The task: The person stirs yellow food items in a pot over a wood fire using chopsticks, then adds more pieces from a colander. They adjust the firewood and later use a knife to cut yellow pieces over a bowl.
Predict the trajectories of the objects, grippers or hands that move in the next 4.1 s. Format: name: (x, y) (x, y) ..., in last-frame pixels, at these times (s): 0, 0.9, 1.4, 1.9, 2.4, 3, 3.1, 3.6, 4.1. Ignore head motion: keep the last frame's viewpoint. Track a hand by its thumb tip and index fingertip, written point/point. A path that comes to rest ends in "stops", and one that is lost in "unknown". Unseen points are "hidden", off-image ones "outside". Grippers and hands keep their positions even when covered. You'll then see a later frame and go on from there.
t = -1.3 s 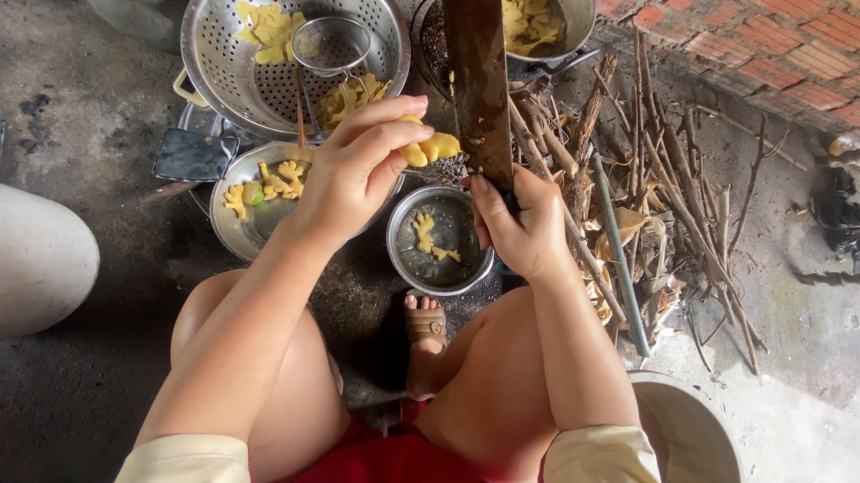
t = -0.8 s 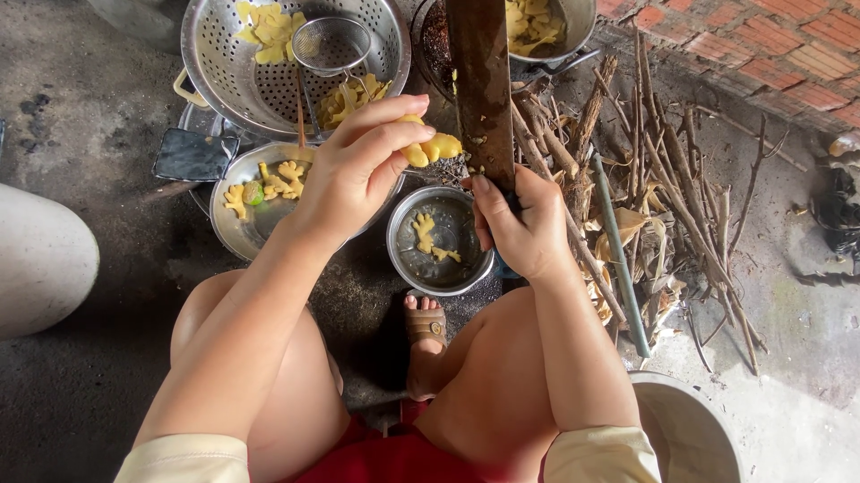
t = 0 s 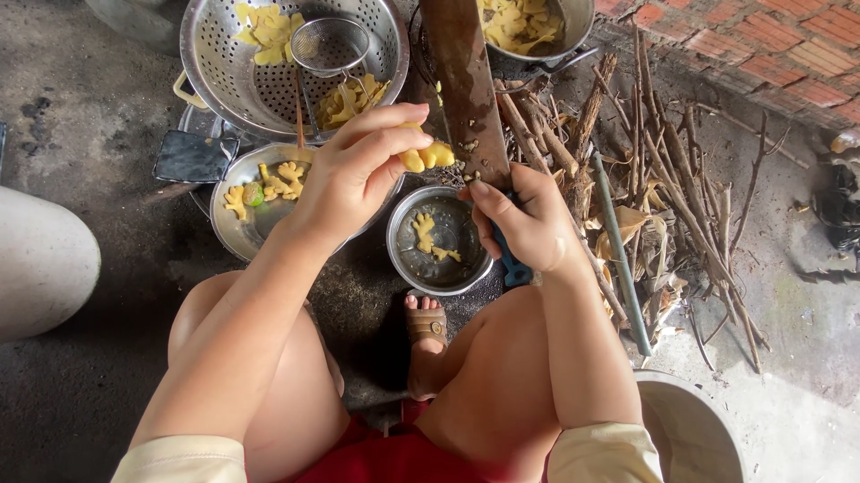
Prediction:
rusty cleaver with blue handle: (470, 101) (514, 91) (511, 95) (486, 109) (451, 95) (446, 88) (417, 95) (328, 168) (344, 166)
knobby yellow peeled ginger piece: (425, 153) (436, 149) (413, 137) (408, 123) (402, 115) (392, 124) (390, 124) (377, 134) (384, 139)
left hand: (424, 152)/(433, 137) (428, 149)/(435, 135) (409, 148)/(410, 128) (408, 130)/(404, 113) (402, 126)/(400, 106) (382, 122)/(400, 117) (375, 117)/(402, 114) (358, 110)/(372, 131) (366, 117)/(381, 136)
right hand: (481, 183)/(479, 216) (510, 158)/(484, 173) (495, 140)/(478, 150) (476, 135)/(461, 148) (451, 155)/(450, 174) (453, 157)/(459, 167) (444, 165)/(461, 144) (390, 221)/(437, 184) (394, 211)/(443, 191)

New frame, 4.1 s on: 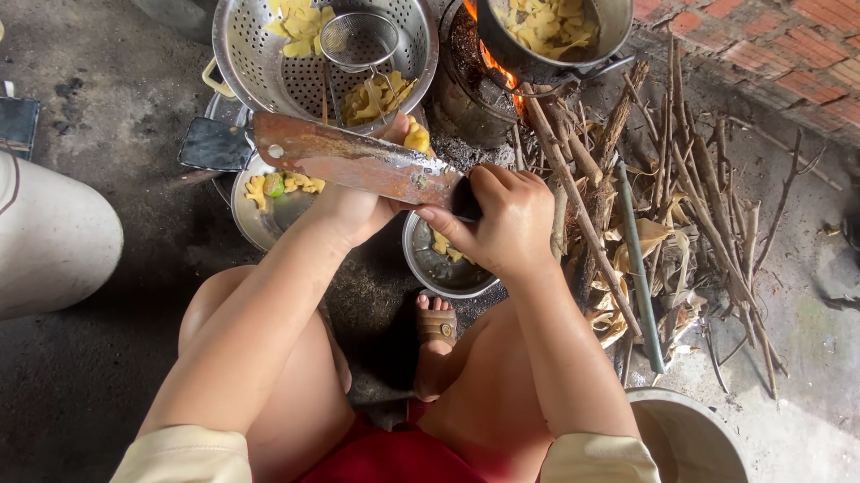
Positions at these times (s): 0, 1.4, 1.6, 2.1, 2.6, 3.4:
rusty cleaver with blue handle: (374, 164) (406, 163) (406, 164) (409, 160) (462, 109) (413, 133)
knobby yellow peeled ginger piece: (417, 138) (410, 128) (410, 128) (402, 120) (372, 131) (389, 89)
left hand: (400, 115)/(414, 136) (392, 105)/(403, 141) (392, 101)/(407, 135) (382, 97)/(404, 128) (360, 97)/(385, 135) (372, 125)/(386, 111)
right hand: (422, 213)/(472, 195) (456, 220)/(507, 220) (454, 221)/(510, 218) (455, 217)/(512, 219) (500, 193)/(492, 195) (449, 195)/(499, 193)

